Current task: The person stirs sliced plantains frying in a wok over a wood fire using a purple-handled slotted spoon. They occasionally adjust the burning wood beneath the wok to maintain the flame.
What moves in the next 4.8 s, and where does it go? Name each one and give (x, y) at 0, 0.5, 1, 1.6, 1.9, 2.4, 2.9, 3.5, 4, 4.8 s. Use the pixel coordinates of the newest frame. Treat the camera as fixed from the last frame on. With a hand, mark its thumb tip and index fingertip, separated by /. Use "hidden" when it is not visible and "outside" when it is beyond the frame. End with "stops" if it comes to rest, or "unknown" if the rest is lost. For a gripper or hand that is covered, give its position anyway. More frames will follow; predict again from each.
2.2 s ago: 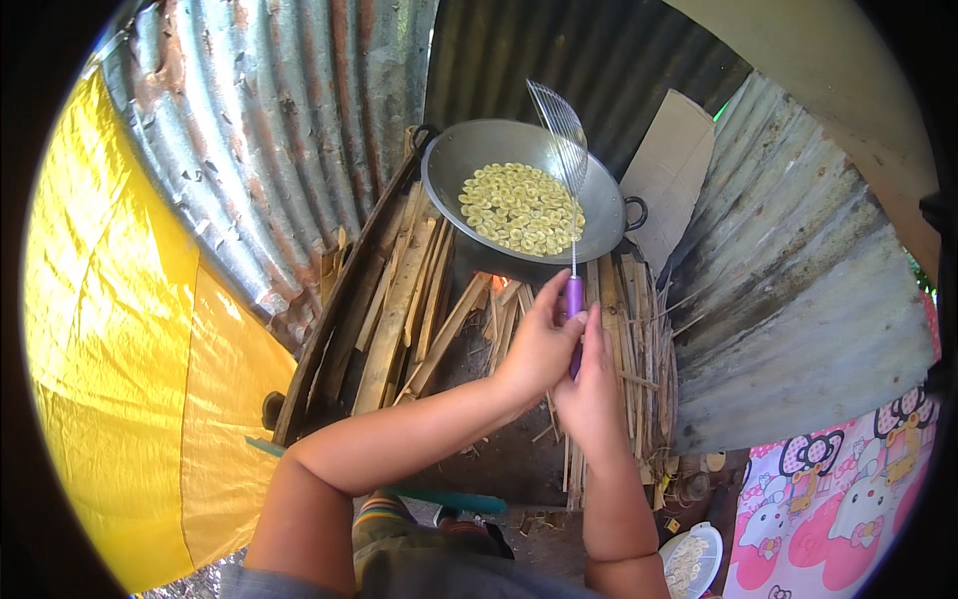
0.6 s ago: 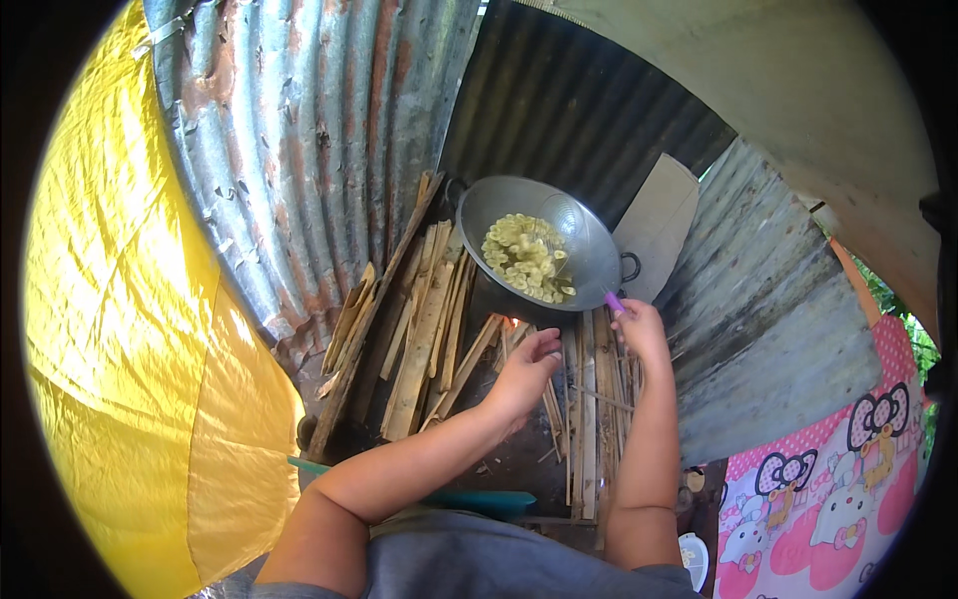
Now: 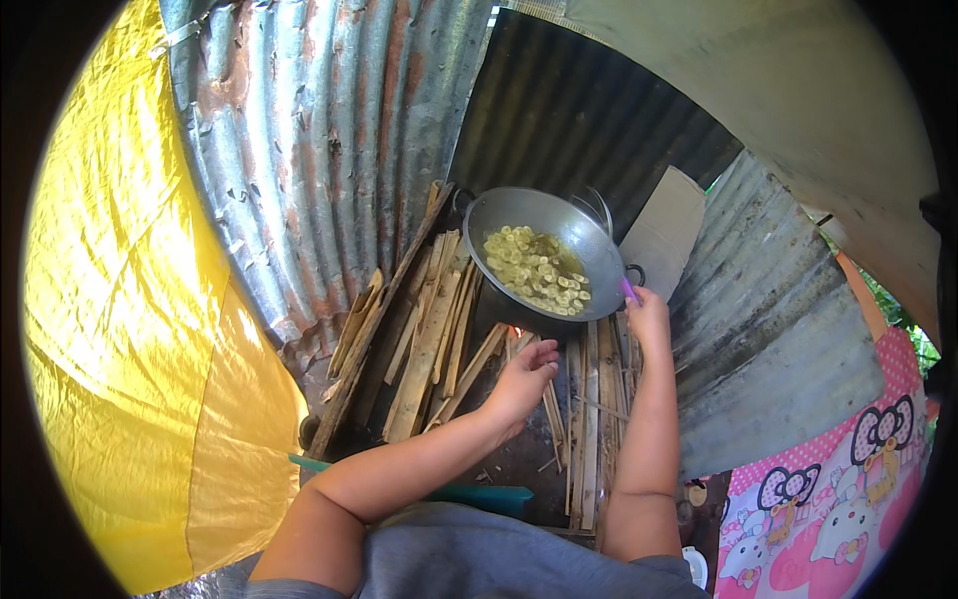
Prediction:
purple-handled slotted spoon: (615, 265) (612, 263) (583, 314) (586, 310) (594, 313) (591, 298) (578, 277) (608, 292) (612, 267) (586, 297)
left hand: (556, 366)/(556, 345) (578, 355)/(576, 334) (586, 346)/(589, 340) (593, 358)/(596, 353) (594, 355)/(593, 345) (580, 345)/(580, 335) (575, 321)/(573, 314) (590, 339)/(593, 331) (573, 325)/(572, 317) (588, 340)/(591, 333)
right hand: (626, 300)/(627, 293) (620, 294)/(622, 287) (617, 353)/(614, 332) (619, 359)/(618, 342) (629, 351)/(630, 335) (610, 323)/(615, 315) (594, 302)/(597, 294) (630, 322)/(633, 312) (628, 295)/(630, 288) (612, 336)/(613, 323)

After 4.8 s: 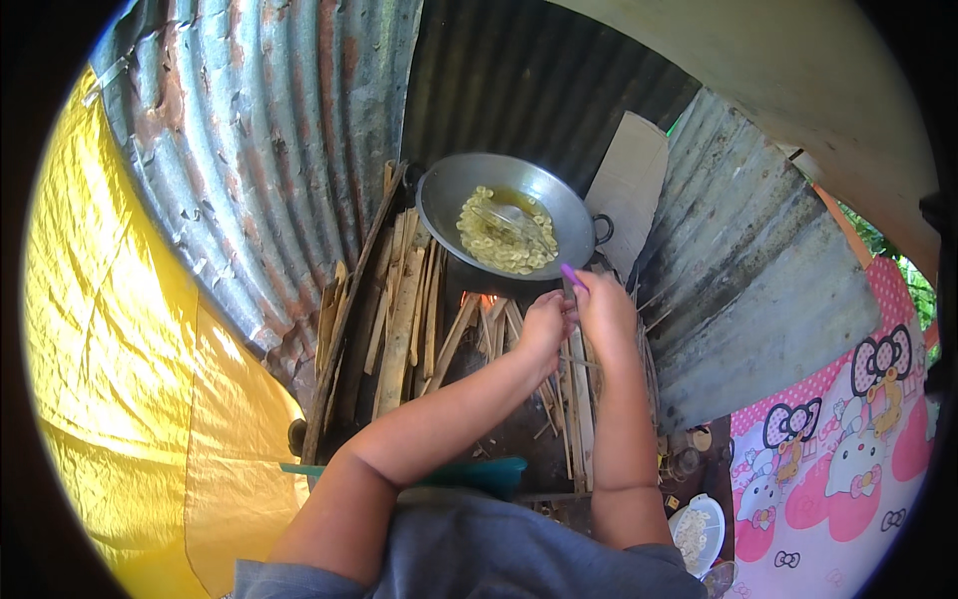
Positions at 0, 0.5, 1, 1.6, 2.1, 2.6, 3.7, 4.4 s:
purple-handled slotted spoon: (549, 253) (597, 232) (579, 213) (589, 236) (548, 275) (546, 263) (537, 242) (550, 256)
left hand: (560, 298)/(563, 290) (548, 290)/(551, 283) (531, 281)/(533, 275) (548, 292)/(545, 283) (539, 301)/(540, 296) (520, 297)/(524, 293) (510, 279)/(517, 276) (529, 301)/(536, 293)
right hand: (582, 291)/(582, 277) (621, 266)/(622, 259) (598, 244)/(601, 236) (605, 267)/(608, 259) (584, 312)/(580, 296) (575, 306)/(575, 292) (569, 290)/(569, 270) (587, 298)/(588, 282)

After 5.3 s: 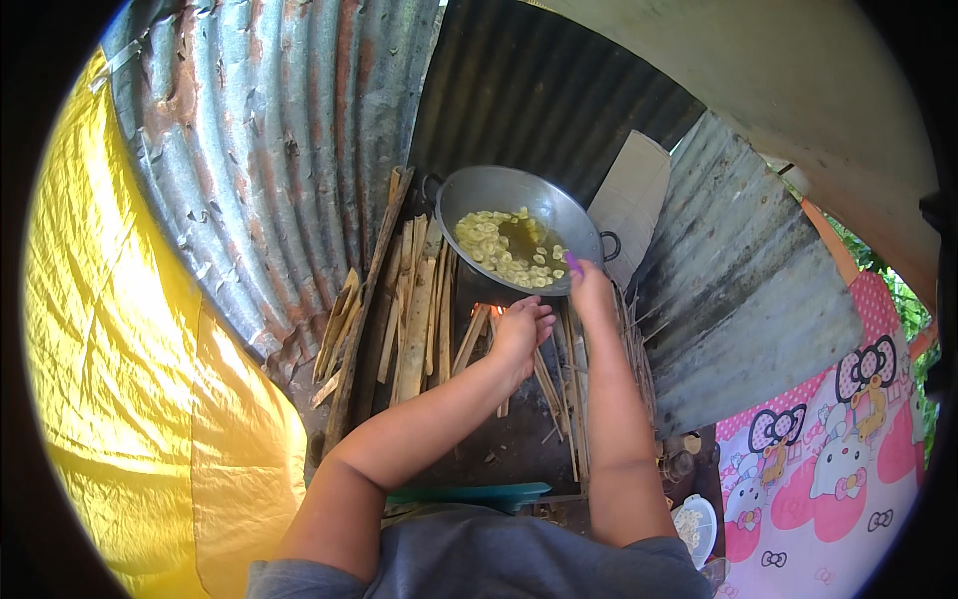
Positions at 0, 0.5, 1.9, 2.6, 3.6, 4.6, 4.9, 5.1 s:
purple-handled slotted spoon: (558, 244) (559, 292) (576, 263) (574, 273) (597, 258) (565, 279) (552, 276) (563, 295)
left hand: (537, 306)/(538, 297) (556, 320)/(560, 310) (550, 319)/(550, 308) (540, 311)/(544, 304) (552, 320)/(556, 315) (541, 315)/(547, 312) (560, 332)/(567, 326) (553, 332)/(560, 325)
right hand: (577, 270)/(580, 260) (602, 331)/(600, 313) (605, 286)/(607, 278) (613, 317)/(614, 300) (612, 293)/(617, 284) (603, 323)/(603, 307) (588, 325)/(589, 308) (598, 335)/(599, 318)

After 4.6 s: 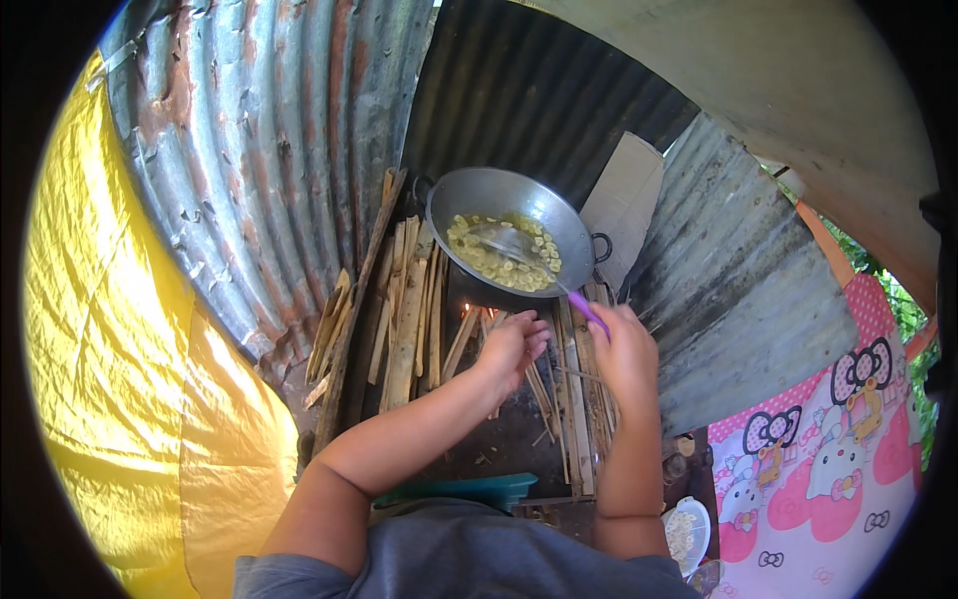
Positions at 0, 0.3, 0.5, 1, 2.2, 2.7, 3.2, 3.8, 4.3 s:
purple-handled slotted spoon: (554, 280) (541, 277) (552, 296) (568, 279) (540, 282) (557, 296) (555, 279) (587, 253) (580, 228)
left hand: (530, 317)/(536, 313) (549, 334)/(556, 328) (543, 333)/(549, 327) (550, 332)/(557, 326) (531, 313)/(544, 313) (554, 323)/(571, 326) (579, 306)/(599, 311) (580, 301)/(594, 305) (562, 288)/(566, 292)
right hand: (592, 325)/(592, 308) (577, 327)/(578, 309) (587, 336)/(588, 320) (601, 314)/(603, 301) (578, 336)/(577, 315) (584, 337)/(581, 318) (584, 319)/(580, 298) (606, 286)/(608, 276) (597, 263)/(598, 258)

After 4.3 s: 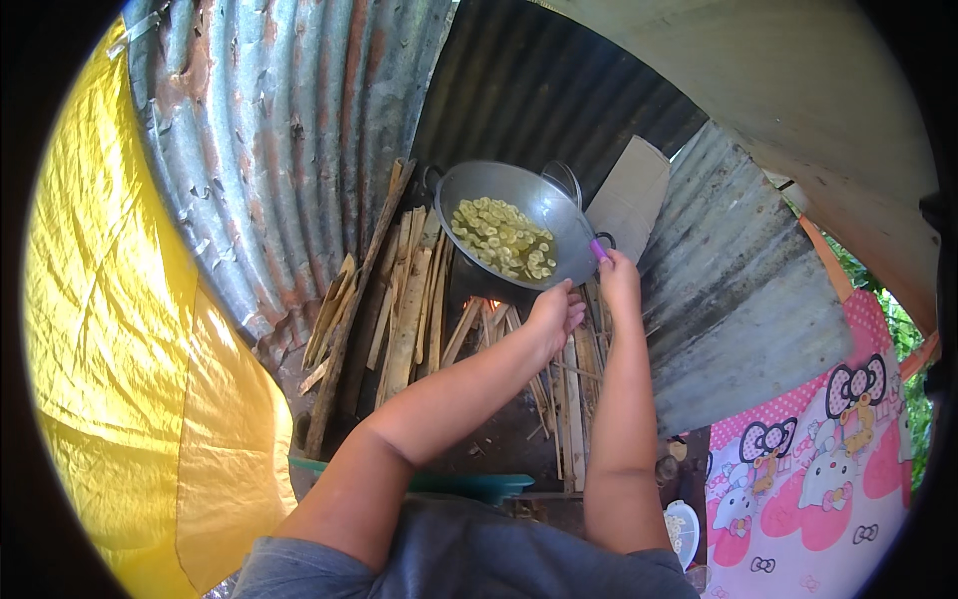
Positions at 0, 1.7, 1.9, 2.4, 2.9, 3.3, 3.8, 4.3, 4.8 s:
purple-handled slotted spoon: (585, 225) (590, 253) (567, 264) (546, 239) (547, 268) (558, 272) (581, 262) (581, 241) (550, 241)
left hand: (565, 282)/(569, 287) (557, 293)/(565, 304) (555, 293)/(564, 303) (549, 291)/(559, 300) (551, 299)/(572, 307) (561, 313)/(581, 319) (562, 321)/(575, 317) (551, 304)/(565, 306) (544, 295)/(561, 297)
right hand: (601, 259)/(602, 255) (599, 287)/(603, 278) (582, 294)/(586, 285) (563, 268)/(565, 258) (576, 311)/(574, 292) (586, 317)/(587, 298) (608, 298)/(610, 288) (603, 277)/(604, 270) (583, 282)/(585, 268)

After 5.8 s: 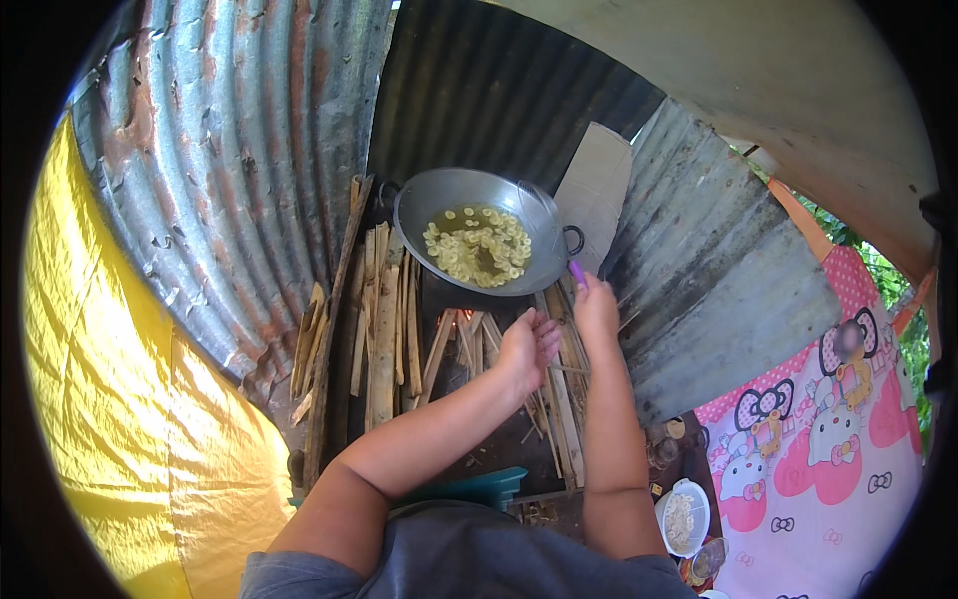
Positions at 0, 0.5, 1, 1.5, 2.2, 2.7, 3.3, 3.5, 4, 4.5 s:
purple-handled slotted spoon: (563, 247) (556, 236) (530, 289) (527, 280) (567, 251) (557, 238) (530, 231) (492, 249) (520, 277) (524, 288)
left hand: (531, 308)/(547, 314) (517, 299)/(534, 304) (526, 308)/(543, 308) (532, 316)/(550, 318) (541, 333)/(534, 304) (528, 329)/(518, 309) (522, 322)/(516, 310) (515, 321)/(516, 314) (530, 338)/(546, 335) (521, 320)/(541, 325)
right hand: (582, 286)/(585, 275) (571, 268)/(575, 258) (577, 326)/(573, 309) (564, 319)/(561, 303) (584, 286)/(586, 278) (568, 265)/(572, 260) (544, 254)/(546, 247) (525, 279)/(520, 266) (556, 319)/(553, 303) (549, 339)/(544, 319)

